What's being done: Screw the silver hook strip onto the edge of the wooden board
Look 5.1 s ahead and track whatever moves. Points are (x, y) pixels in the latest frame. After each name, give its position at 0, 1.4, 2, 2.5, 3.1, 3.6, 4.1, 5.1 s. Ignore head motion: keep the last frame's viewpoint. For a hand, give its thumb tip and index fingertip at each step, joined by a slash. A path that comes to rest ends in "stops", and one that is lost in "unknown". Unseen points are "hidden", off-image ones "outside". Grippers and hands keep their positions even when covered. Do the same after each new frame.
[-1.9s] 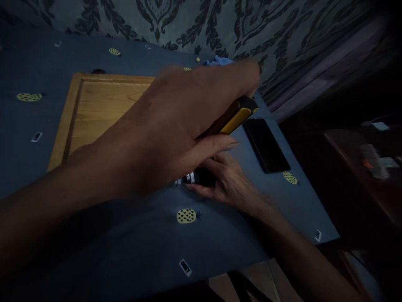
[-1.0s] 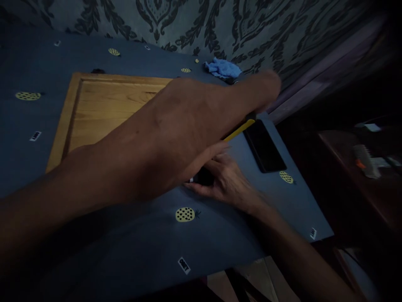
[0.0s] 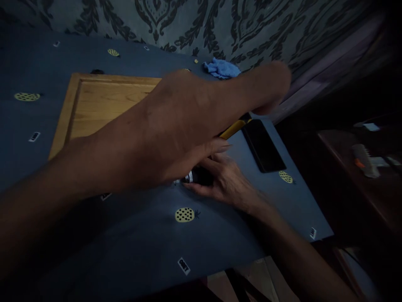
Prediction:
yellow and black screwdriver: (232, 128) (244, 89) (230, 121) (242, 131) (235, 129) (232, 115) (231, 122) (233, 123)

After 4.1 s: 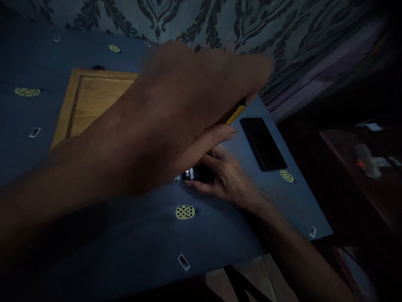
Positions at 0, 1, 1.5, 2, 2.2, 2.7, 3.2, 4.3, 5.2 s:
left hand: (258, 127)/(231, 120) (240, 132)/(234, 143) unknown

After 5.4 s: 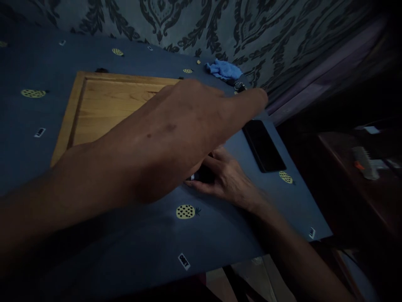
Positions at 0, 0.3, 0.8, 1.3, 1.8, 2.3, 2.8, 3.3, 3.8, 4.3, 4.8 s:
left hand: (225, 137)/(230, 138) (213, 135)/(229, 144) (210, 133)/(225, 127) (205, 140)/(230, 135) (223, 142)/(238, 142) (209, 147)/(258, 146) (220, 133)/(258, 125) (205, 139)/(227, 142) (222, 149)/(233, 144) (220, 145)/(235, 143) (200, 136)/(225, 141)

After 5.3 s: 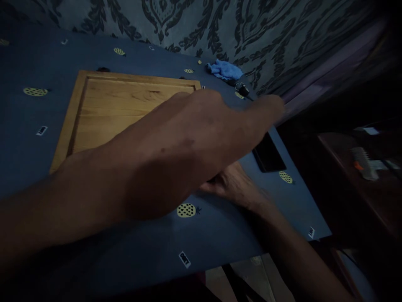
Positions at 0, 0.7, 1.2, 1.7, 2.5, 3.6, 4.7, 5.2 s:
left hand: (229, 150)/(244, 139) (239, 149)/(261, 122) (233, 151)/(278, 138) unknown

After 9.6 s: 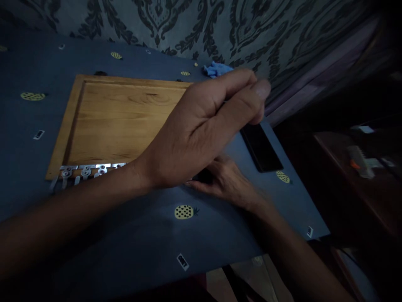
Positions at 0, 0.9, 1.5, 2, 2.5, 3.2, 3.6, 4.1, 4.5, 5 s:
yellow and black screwdriver: hidden hidden (206, 158) (218, 147) (235, 136) hidden hidden hidden hidden (208, 161)

